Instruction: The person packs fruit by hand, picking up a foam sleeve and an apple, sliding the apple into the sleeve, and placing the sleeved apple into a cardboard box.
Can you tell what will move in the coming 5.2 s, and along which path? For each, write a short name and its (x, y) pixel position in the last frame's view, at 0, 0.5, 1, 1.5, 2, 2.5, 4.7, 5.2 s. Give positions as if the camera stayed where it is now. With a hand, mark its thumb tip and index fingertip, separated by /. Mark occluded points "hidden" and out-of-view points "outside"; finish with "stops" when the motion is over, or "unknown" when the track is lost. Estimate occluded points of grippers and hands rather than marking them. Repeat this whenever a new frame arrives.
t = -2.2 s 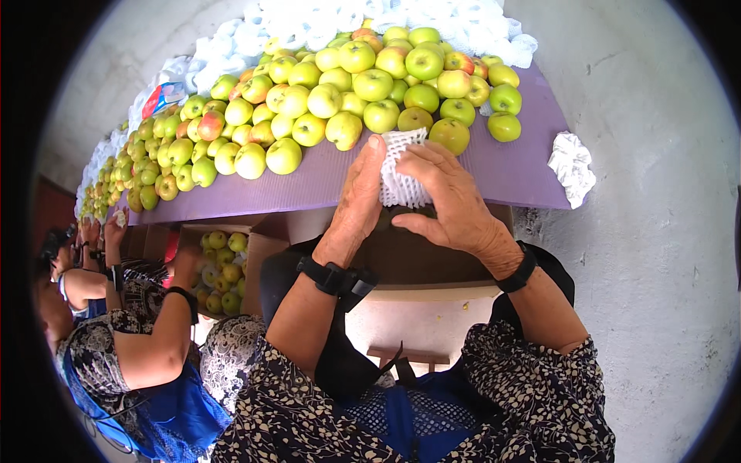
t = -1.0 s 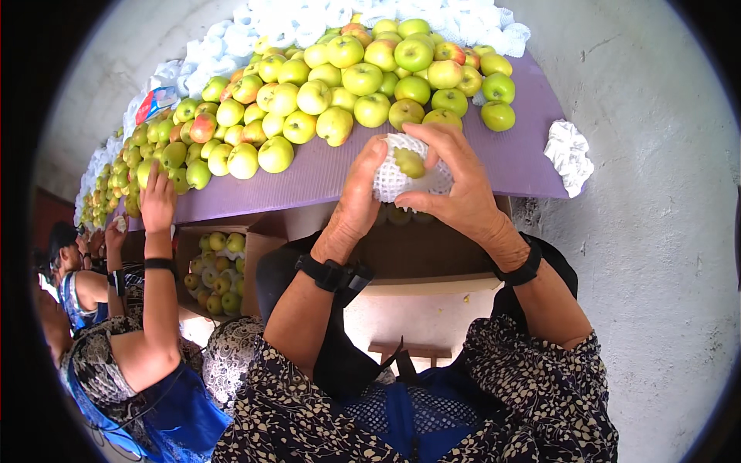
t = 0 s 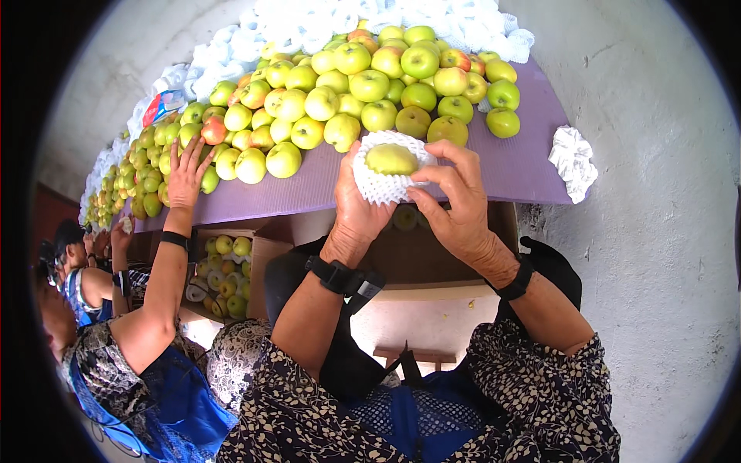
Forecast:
green apple in white foam sleeve: (391, 167) (388, 166) (395, 164) (395, 157) (407, 146) (400, 145) (412, 164) (409, 165)
right hand: (413, 193)/(421, 177) (418, 201)/(418, 191) (415, 194)/(427, 171) (413, 189)/(416, 150) (425, 175)/(438, 127) (424, 173)/(429, 146) (426, 163)/(421, 142) (444, 144)/(433, 128)

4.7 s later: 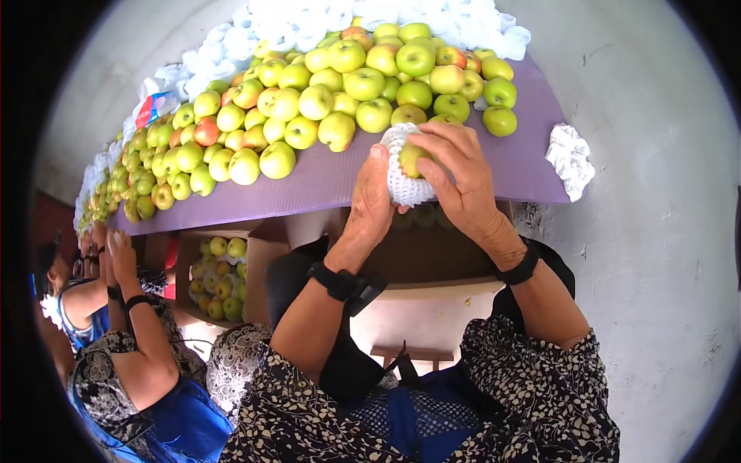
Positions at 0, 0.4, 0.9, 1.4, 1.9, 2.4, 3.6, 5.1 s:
green apple in white foam sleeve: (409, 164) (405, 165) (398, 154) (394, 155) (386, 153) (407, 151) (403, 169) (409, 168)
left hand: (371, 143)/(412, 149) (346, 141)/(403, 140) (340, 141)/(393, 133) (340, 138)/(390, 130) (338, 142)/(377, 126) (361, 143)/(396, 129) (397, 162)/(405, 145) (362, 141)/(412, 142)
right hand: (423, 164)/(418, 142) (442, 144)/(430, 128) (437, 154)/(426, 150) (426, 164)/(431, 167) (418, 175)/(428, 152) (391, 185)/(431, 116) (392, 207)/(415, 122) (402, 202)/(418, 129)

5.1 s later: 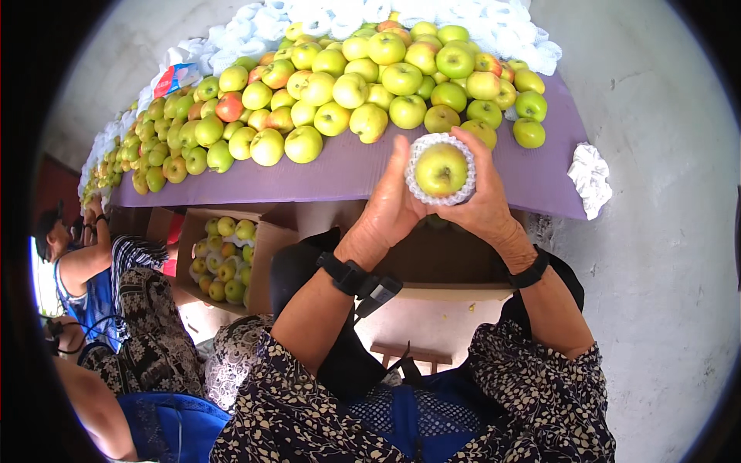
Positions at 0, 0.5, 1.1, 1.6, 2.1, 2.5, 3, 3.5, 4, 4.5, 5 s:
green apple in white foam sleeve: (440, 170) (434, 168) (468, 164) (468, 168) (453, 166) (460, 159) (480, 160) (473, 161) (470, 164) (451, 167) (443, 167)
left hand: (397, 137)/(443, 144) (411, 147)/(439, 145) (452, 158)/(450, 143) (465, 168)/(444, 147) (411, 140)/(438, 148) (415, 144)/(437, 151) (449, 167)/(445, 140) (435, 156)/(441, 143) (435, 159)/(437, 169) (427, 146)/(422, 128) (450, 169)/(438, 137)
right hand: (429, 203)/(454, 132) (448, 195)/(463, 137) (474, 179)/(477, 147) (476, 174)/(474, 144) (462, 169)/(456, 136) (473, 160)/(464, 131) (501, 161)/(465, 129) (505, 158)/(462, 129) (498, 162)/(459, 138) (470, 165)/(456, 134) (460, 166)/(457, 131)

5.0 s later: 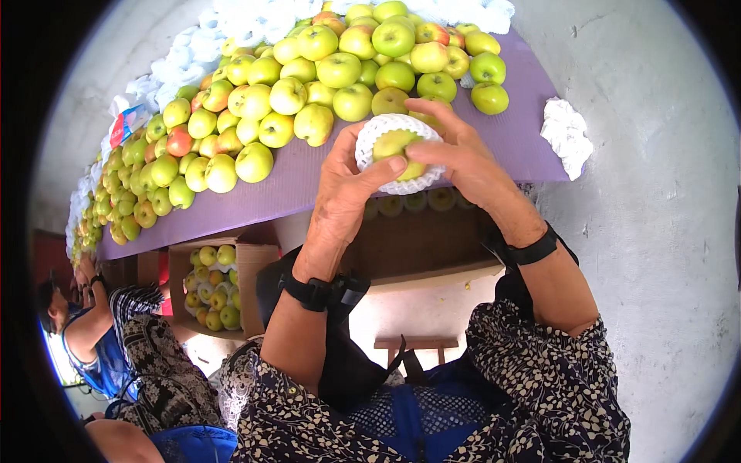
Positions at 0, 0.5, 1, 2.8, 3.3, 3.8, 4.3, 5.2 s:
green apple in white foam sleeve: (398, 154) (395, 152) (396, 170) (411, 168) (412, 178) (428, 163) (432, 149) (438, 140)
left hand: (402, 156)/(387, 123) (398, 154)/(384, 121) (385, 158)/(394, 133) (412, 168)/(378, 127) (408, 176)/(394, 139) (382, 149)/(399, 155) (371, 146)/(384, 151) (429, 183)/(420, 168)
right hand: (415, 150)/(410, 111) (380, 199)/(414, 91) (391, 218)/(400, 109) (422, 191)/(427, 131) (418, 192)/(416, 152) (437, 166)/(432, 133) (449, 148)/(435, 124) (470, 131)/(435, 123)

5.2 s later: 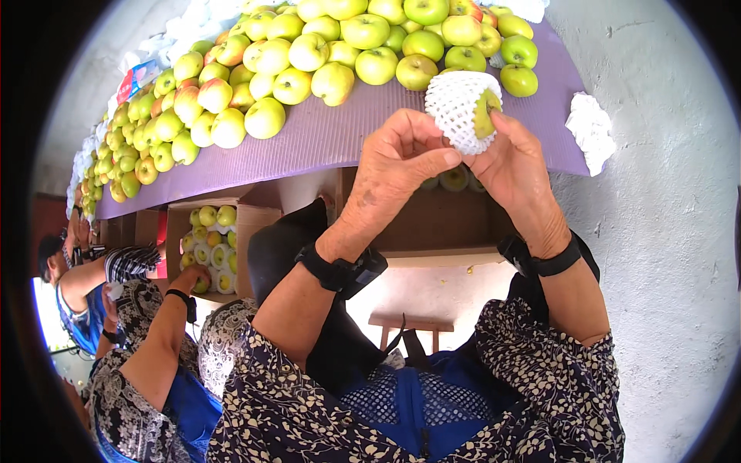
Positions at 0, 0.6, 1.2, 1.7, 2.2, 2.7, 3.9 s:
green apple in white foam sleeve: (464, 111) (460, 110) (460, 116) (479, 225) (409, 211) hidden hidden
left hand: (451, 153)/(442, 137) (448, 143)/(444, 133) (434, 138)/(436, 143) (355, 98)/(369, 99) (260, 111)/(278, 108) (253, 109)/(281, 111) (287, 114)/(300, 127)
right hand: (499, 106)/(462, 94) (497, 110)/(460, 92) (492, 114)/(462, 94) (484, 225)/(478, 204) (406, 216)/(409, 198) unknown

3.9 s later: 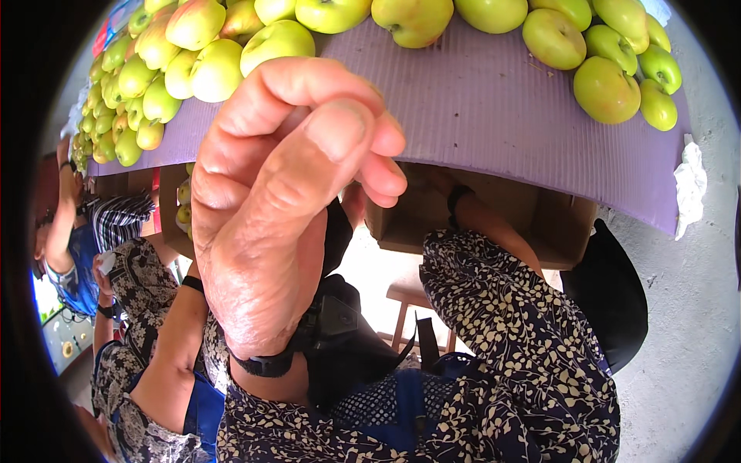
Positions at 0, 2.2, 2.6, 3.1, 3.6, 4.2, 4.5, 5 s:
left hand: (325, 83)/(355, 106) (465, 20)/(466, 95) (502, 49)/(501, 117) (576, 175)/(570, 172) (603, 302)/(617, 258) (599, 256)/(607, 229) (596, 244)/(605, 217) (596, 263)/(603, 229)

